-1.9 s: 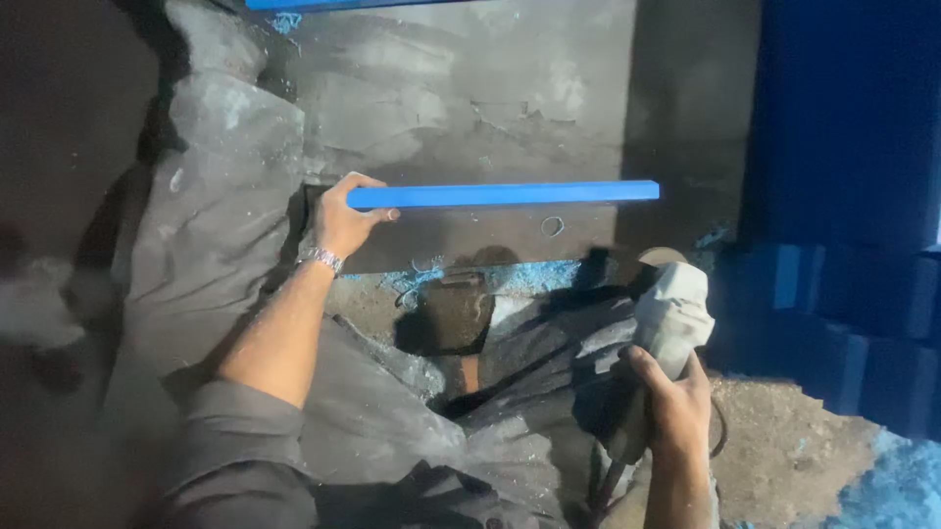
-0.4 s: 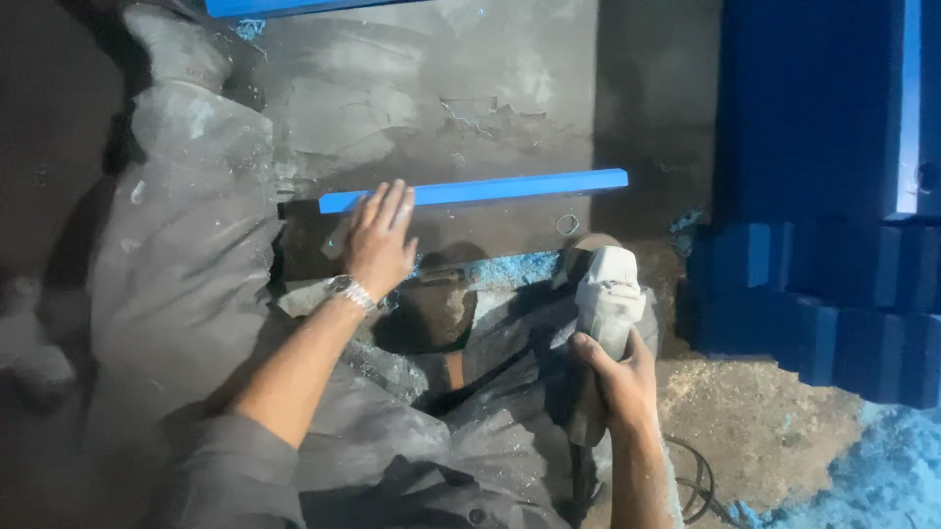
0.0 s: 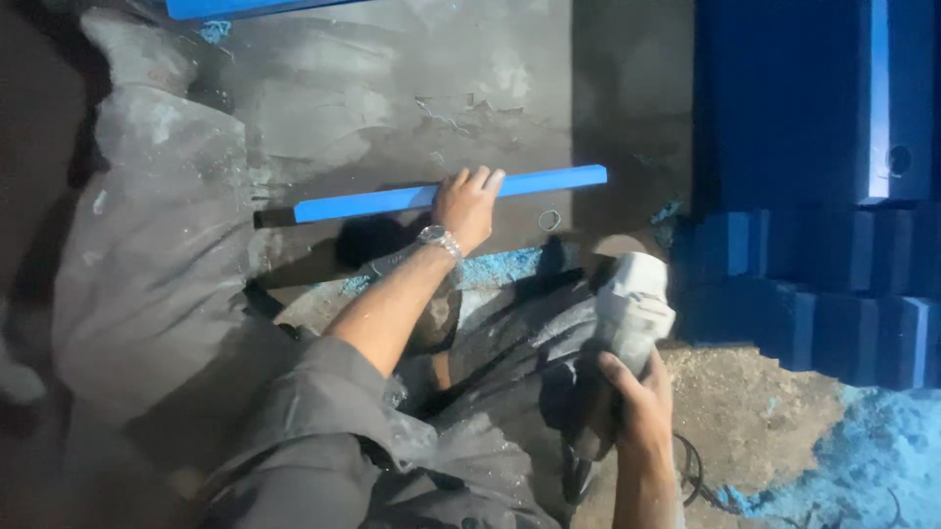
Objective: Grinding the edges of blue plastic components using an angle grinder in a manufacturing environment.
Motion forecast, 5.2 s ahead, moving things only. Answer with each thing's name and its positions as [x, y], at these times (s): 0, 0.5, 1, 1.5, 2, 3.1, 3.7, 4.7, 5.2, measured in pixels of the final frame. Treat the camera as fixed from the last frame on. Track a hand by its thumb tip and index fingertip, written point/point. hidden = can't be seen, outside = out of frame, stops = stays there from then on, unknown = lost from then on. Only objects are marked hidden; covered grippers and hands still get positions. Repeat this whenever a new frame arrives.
blue plastic plate with two holes: [450, 194] [445, 226] [429, 225] stops
angle grinder: [623, 335] [699, 350] [666, 200] [631, 170] [633, 174] [644, 161] stops
small handheld deburring tool: hidden hidden hidden hidden hidden [562, 219] [538, 205] [568, 215] [543, 199]
left hand: [485, 206]/[501, 175] [461, 258]/[468, 194] [441, 261]/[450, 195] [443, 262]/[449, 193] [439, 260]/[444, 194] [461, 266]/[450, 193] [484, 247]/[472, 179] stops
right hand: [608, 359]/[615, 332] [706, 415]/[667, 356] [638, 232]/[698, 178] [617, 221]/[639, 165] [598, 229]/[622, 183] [559, 233]/[569, 216] [540, 217]/[546, 209] [564, 218]/[584, 218] [537, 201]/[561, 204]

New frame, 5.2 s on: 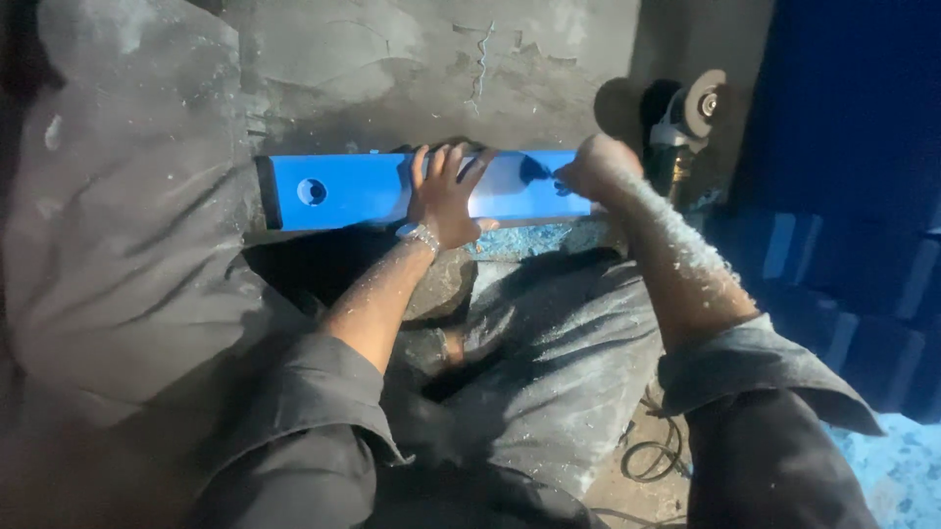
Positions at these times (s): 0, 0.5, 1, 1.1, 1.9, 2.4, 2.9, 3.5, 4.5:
blue plastic plate with two holes: [432, 190] [435, 190] [480, 197] [486, 195] [474, 184] [465, 185] [476, 177] [489, 187] [470, 228]
small handheld deburring tool: [563, 176] [619, 209] [561, 249] [530, 238] [378, 165] [382, 203] [353, 158] [489, 221] [486, 279]
left hand: [495, 225]/[492, 148] [418, 242]/[429, 145] [463, 243]/[463, 165] [429, 243]/[431, 156] [368, 224]/[339, 151] [365, 233]/[338, 147] [372, 223]/[345, 142] [369, 227]/[352, 147] [326, 301]/[314, 219]
right hand: [557, 178]/[581, 184] [621, 209]/[622, 223] [560, 251]/[558, 247] [529, 252]/[529, 234] [382, 168]/[384, 166] [381, 208]/[393, 207] [367, 167]/[373, 154] [479, 221]/[488, 220] [510, 229]/[494, 243]

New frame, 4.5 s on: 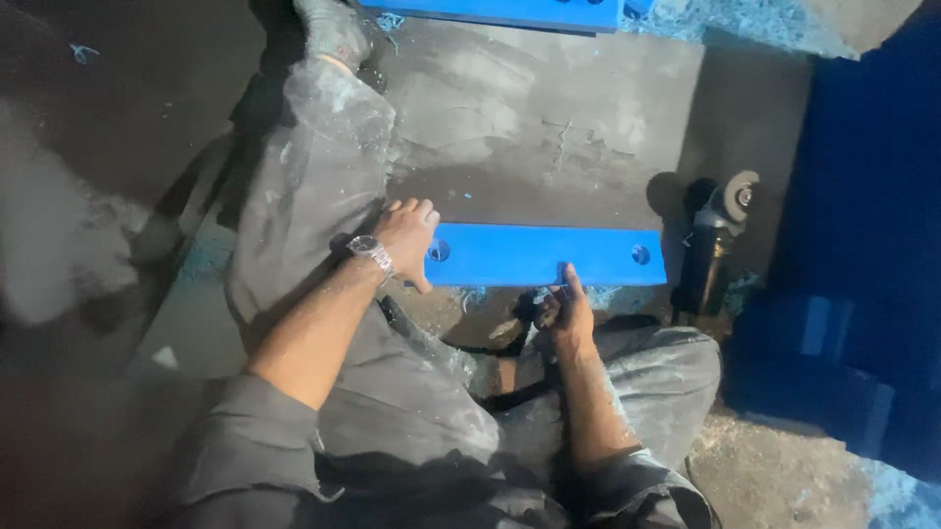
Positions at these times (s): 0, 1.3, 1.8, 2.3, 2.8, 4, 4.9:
blue plastic plate with two holes: [541, 256] [547, 191] hidden hidden hidden hidden hidden
blue plastic plate with two holes: hidden hidden hidden hidden outside outside [706, 355]
small handheld deburring tool: [547, 307] [550, 246] outside [603, 345] [721, 454] outside [727, 435]
left hand: [423, 289]/[430, 227] [500, 281]/[500, 252] [498, 294]/[497, 263] [495, 304]/[488, 282] [608, 344]/[604, 332] [646, 380]/[637, 370] [547, 279]/[539, 266]
right hand: [572, 266]/[558, 278] [574, 202]/[563, 208] outside [623, 314]/[607, 320] [724, 433]/[711, 435] outside [785, 422]/[758, 419]

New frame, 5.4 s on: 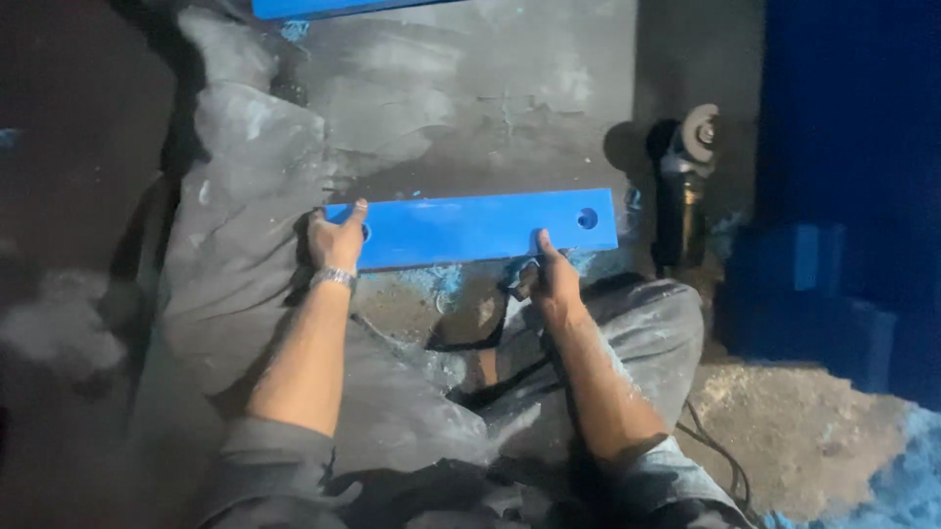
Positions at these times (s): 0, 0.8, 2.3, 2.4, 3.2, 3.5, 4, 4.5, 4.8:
blue plastic plate with two holes: [470, 229] [449, 207] [446, 209] [445, 210] [453, 215] [474, 221] [507, 207] [486, 194] [480, 195]
small handheld deburring tool: [529, 279] [581, 204] [563, 210] [548, 204] [631, 216] [618, 244] [499, 223] [405, 195] [379, 186]
left hand: [363, 202]/[321, 208] [470, 243]/[474, 178] [476, 239]/[474, 180] [477, 244]/[474, 180] [428, 262]/[421, 181] [442, 257]/[440, 191] [410, 251]/[405, 180] [409, 240]/[392, 172] [415, 232]/[390, 169]
right hand: [546, 233]/[538, 245] [576, 215]/[582, 196] [559, 221]/[569, 221] [551, 209]/[563, 207] [628, 211]/[636, 208] [623, 247]/[623, 249] [497, 232]/[501, 213] [409, 194]/[407, 198] [389, 192]/[398, 186]

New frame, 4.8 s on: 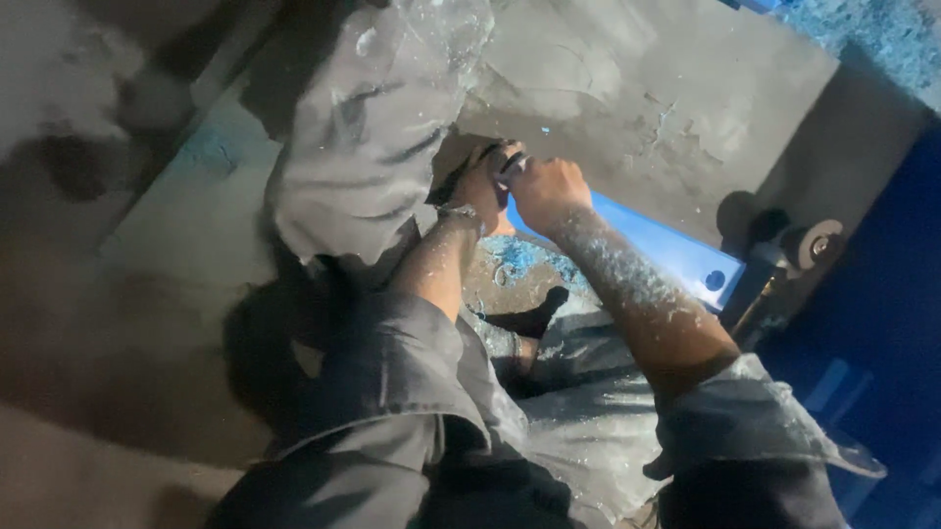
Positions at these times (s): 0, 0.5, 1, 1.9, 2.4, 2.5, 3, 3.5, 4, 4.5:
blue plastic plate with two holes: [617, 240] [623, 241] [619, 237] [631, 250] [631, 269] [625, 267] [628, 275] [625, 279] [656, 241] [646, 253]
angle grinder: [772, 276] [772, 276] [772, 276] [772, 276] [772, 276] [772, 276] [767, 308] [792, 321] [915, 411] [832, 406]
small handheld deburring tool: [512, 170] [553, 186] [533, 211] [713, 323] [651, 500] hidden hidden hidden hidden hidden
left hand: [513, 230]/[530, 158] [513, 229]/[526, 160] [510, 228]/[528, 160] [537, 217]/[537, 182] [565, 251]/[550, 241] [547, 292]/[524, 279] [551, 293]/[591, 245] [550, 285]/[589, 242] [581, 234]/[599, 200] [561, 231]/[566, 207]
right hand: [522, 183]/[529, 180] [557, 186]/[562, 183] [529, 216]/[548, 221] [716, 328]/[708, 323] [640, 487]/[642, 483] [654, 482]/[661, 481] [736, 333]/[778, 344] [769, 334]/[764, 343] [886, 454]/[844, 395] [802, 406]/[801, 389]

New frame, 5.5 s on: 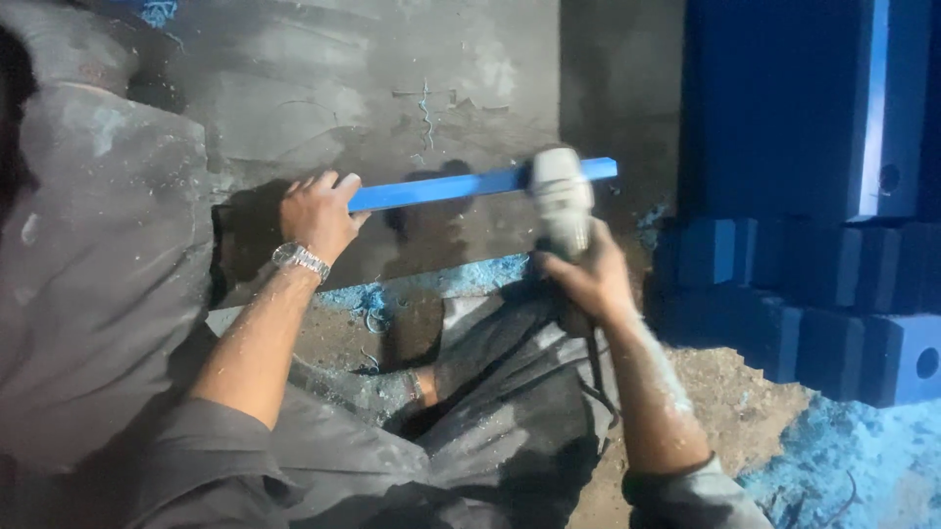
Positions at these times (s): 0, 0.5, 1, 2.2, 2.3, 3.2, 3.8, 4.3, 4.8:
blue plastic plate with two holes: [459, 187] [458, 188] [459, 188] [512, 198] [517, 199] [518, 205] [530, 196] [524, 198] [541, 192]
angle grinder: [565, 228] [617, 237] [632, 236] [599, 271] [585, 270] [517, 286] [420, 275] [425, 278] [488, 284]
left hand: [365, 212]/[350, 195] [365, 213]/[349, 194] [365, 215]/[350, 195] [415, 222]/[404, 203] [400, 228]/[389, 206] [389, 223]/[388, 213] [392, 224]/[386, 193] [387, 224]/[389, 197] [386, 216]/[377, 204]
right hand: [545, 260]/[572, 218] [593, 256]/[611, 226] [609, 247]/[626, 227] [578, 285]/[597, 260] [567, 282]/[583, 258] [495, 305]/[522, 273] [409, 306]/[431, 260] [416, 311]/[441, 262] [478, 307]/[498, 276]

